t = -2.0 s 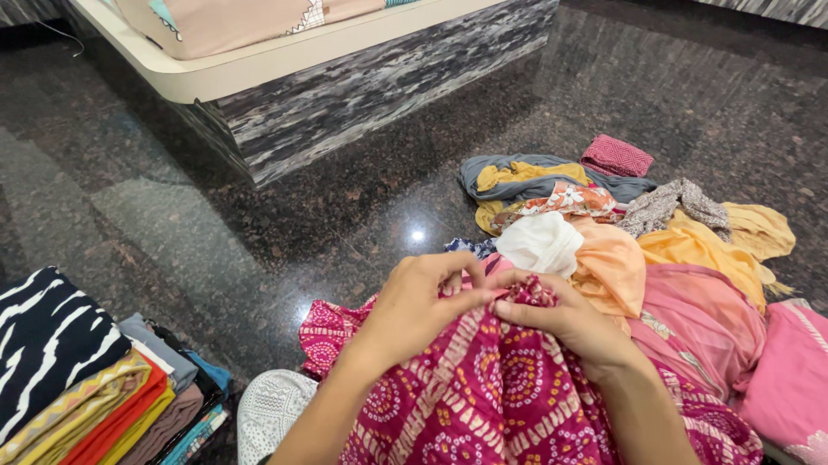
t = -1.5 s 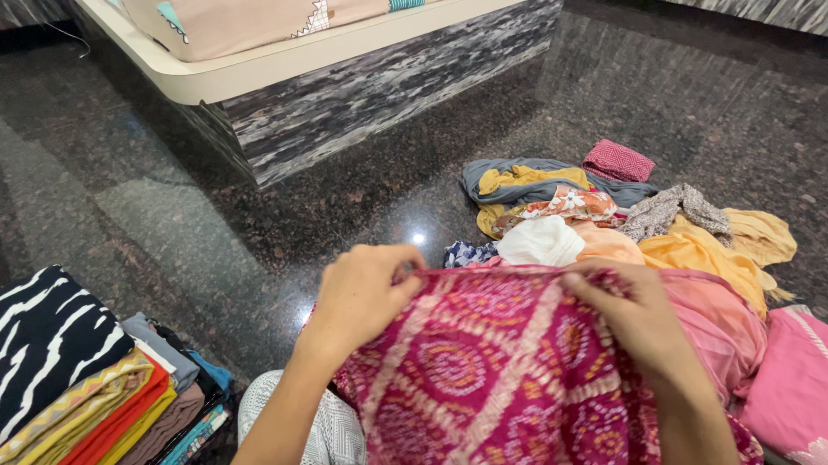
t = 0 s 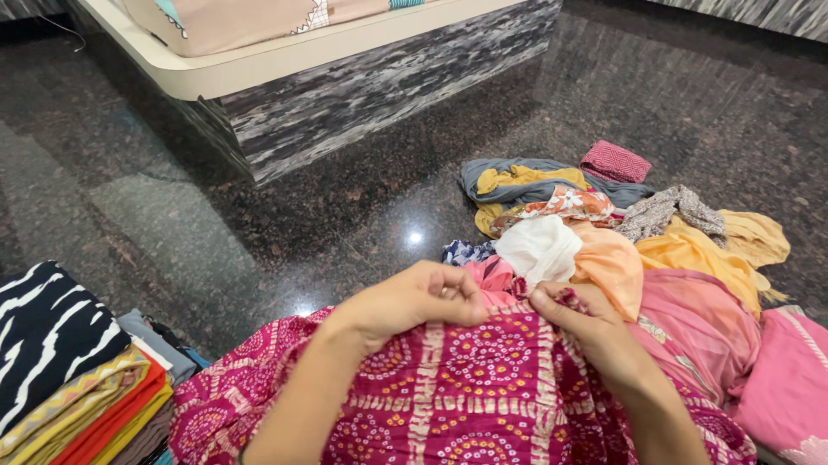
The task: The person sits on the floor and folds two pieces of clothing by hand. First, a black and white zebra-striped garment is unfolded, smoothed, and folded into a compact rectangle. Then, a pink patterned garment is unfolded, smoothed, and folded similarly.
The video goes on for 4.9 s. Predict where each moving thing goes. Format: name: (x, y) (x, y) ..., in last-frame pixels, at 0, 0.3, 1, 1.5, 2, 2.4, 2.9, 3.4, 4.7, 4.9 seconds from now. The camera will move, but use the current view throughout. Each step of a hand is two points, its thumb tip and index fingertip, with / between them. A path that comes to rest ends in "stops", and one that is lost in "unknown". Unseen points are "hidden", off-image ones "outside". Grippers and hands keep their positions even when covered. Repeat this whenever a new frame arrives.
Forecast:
magenta patterned cloth: (466, 390) (468, 377) (474, 383) (461, 374) (483, 350) (514, 374) (504, 362) (487, 367) (513, 376) (500, 369)
left hand: (480, 318)/(479, 318) (385, 309)/(381, 315) (492, 298)/(495, 290) (374, 245)/(387, 240) (332, 242)/(330, 220) (322, 245)/(329, 266) (357, 307)/(353, 307) (440, 262)/(444, 267) (475, 292)/(477, 287) (434, 255)/(438, 254)
right hand: (540, 297)/(538, 316) (622, 269)/(606, 279) (511, 317)/(508, 293) (534, 316)/(535, 324) (644, 276)/(641, 282) (698, 292)/(666, 279) (663, 268)/(679, 281) (565, 296)/(571, 276) (572, 304)/(554, 310) (581, 297)/(567, 281)

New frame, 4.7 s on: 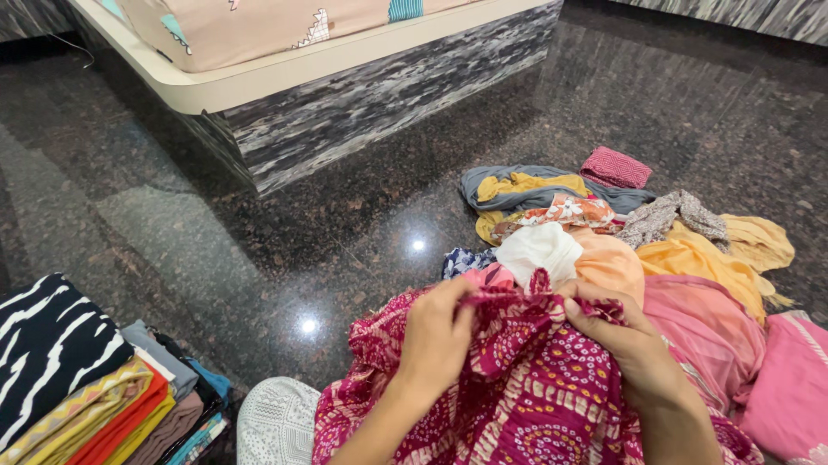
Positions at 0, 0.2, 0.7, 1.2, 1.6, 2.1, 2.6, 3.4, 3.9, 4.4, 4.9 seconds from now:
magenta patterned cloth: (511, 381) (498, 374) (505, 377) (493, 393) (504, 380) (518, 380) (522, 351) (490, 379) (488, 389) (479, 396) (471, 401)
left hand: (472, 298)/(475, 293) (431, 261)/(436, 260) (470, 281)/(449, 293) (511, 314)/(484, 307) (420, 295)/(423, 293) (485, 361)/(474, 331) (480, 246)/(483, 244) (470, 273)/(476, 259) (489, 288)/(493, 276) (473, 302)/(480, 294) (473, 300)/(479, 300)
right hand: (568, 309)/(551, 314) (578, 301)/(564, 285) (545, 315)/(530, 281) (516, 335)/(502, 321) (580, 301)/(566, 297) (611, 299)/(596, 293) (627, 256)/(624, 249) (495, 316)/(498, 290) (494, 332)/(512, 300) (493, 333)/(498, 294) (488, 327)/(492, 313)

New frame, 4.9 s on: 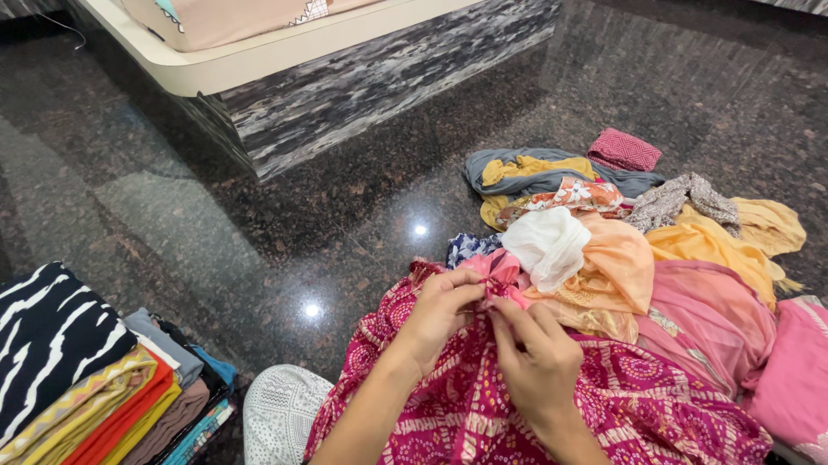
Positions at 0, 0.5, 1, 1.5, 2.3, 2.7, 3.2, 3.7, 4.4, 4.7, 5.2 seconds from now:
magenta patterned cloth: (479, 387) (479, 387) (475, 391) (494, 385) (515, 376) (523, 384) (519, 385) (519, 377) (514, 362) (520, 371) (555, 351)
left hand: (480, 286)/(486, 286) (428, 250)/(432, 248) (463, 272)/(472, 266) (495, 307)/(505, 294) (449, 300)/(472, 273) (465, 314)/(468, 302) (468, 333)/(475, 338) (446, 312)/(439, 314) (443, 289)/(451, 298) (492, 295)/(488, 296) (508, 298)/(490, 260)
right hand: (497, 314)/(501, 299) (495, 355)/(492, 305) (471, 358)/(464, 347) (512, 306)/(515, 285) (591, 246)/(599, 234) (605, 243)/(614, 233) (603, 245)/(610, 234) (615, 253)/(622, 243) (591, 259)/(590, 252) (543, 275)/(523, 258) (583, 212)/(585, 200)

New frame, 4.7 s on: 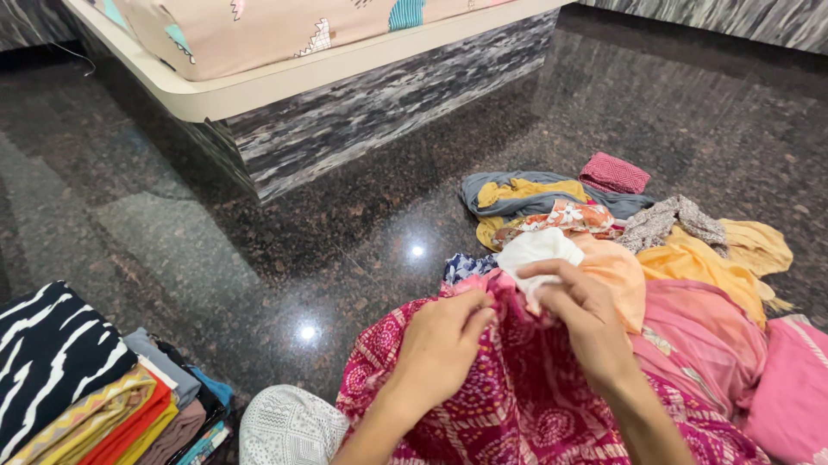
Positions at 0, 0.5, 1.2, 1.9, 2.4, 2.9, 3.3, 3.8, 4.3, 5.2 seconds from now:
magenta patterned cloth: (517, 387) (551, 367) (558, 358) (556, 355) (560, 360) (531, 341) (485, 187) (520, 68) (496, 209) (513, 352)
left hand: (489, 313)/(485, 314) (505, 315)/(487, 279) (476, 341)/(474, 333) (485, 356)/(477, 345) (470, 329)/(460, 324) (412, 324)/(406, 324) outside outside (388, 90)/(397, 95) (419, 269)/(432, 259)
right hand: (538, 293)/(519, 277) (574, 233)/(576, 221) (600, 190)/(602, 185) (613, 183)/(613, 178) (629, 192)/(627, 187) (628, 186)/(623, 180) (626, 77)/(622, 77) outside (644, 122)/(641, 136) (589, 213)/(584, 234)

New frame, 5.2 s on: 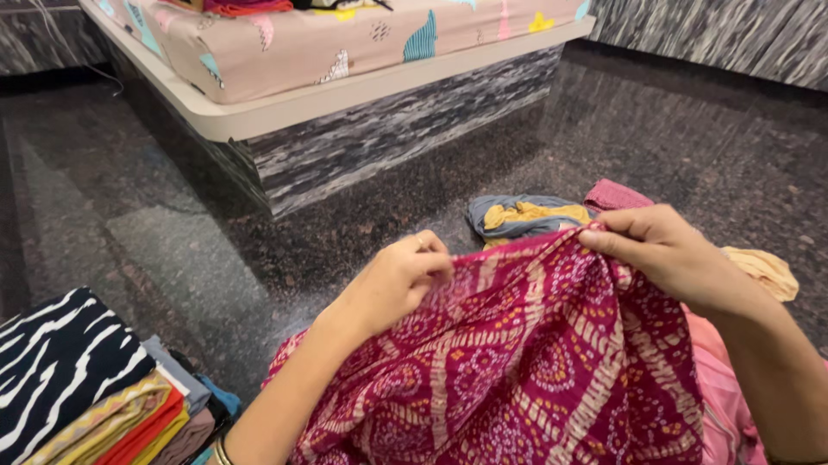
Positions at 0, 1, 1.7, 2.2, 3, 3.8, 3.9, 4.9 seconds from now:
magenta patterned cloth: (517, 362) (513, 374) (521, 376) (510, 364) (495, 333) (500, 365) (497, 362) (508, 168)
left hand: (431, 283)/(443, 274) (433, 329)/(438, 315) (451, 315)/(449, 311) (403, 298)/(393, 293) (385, 238)/(386, 239) (421, 304)/(430, 277) (391, 306)/(399, 274) outside
right hand: (586, 236)/(582, 254) (590, 245)/(588, 269) (604, 248)/(600, 270) (603, 258)/(597, 271) (620, 276)/(619, 286) (539, 267)/(540, 289) (548, 259)/(544, 277) (670, 14)/(667, 30)

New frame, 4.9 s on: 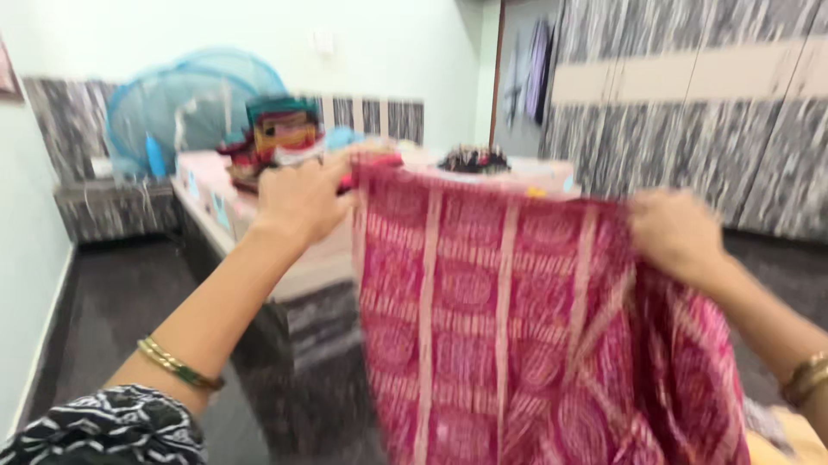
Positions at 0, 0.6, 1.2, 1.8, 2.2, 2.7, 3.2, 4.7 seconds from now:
magenta patterned cloth: (524, 329) (498, 198) (510, 274) outside outside outside outside outside
left hand: (360, 198)/(343, 160) (277, 84)/(277, 61) (293, 131)/(293, 129) (286, 351)/(294, 330) (366, 372)/(357, 368) outside outside outside
right hand: (642, 207)/(643, 216) (653, 59)/(651, 77) (614, 152)/(616, 178) outside (608, 430)/(610, 437) outside outside outside

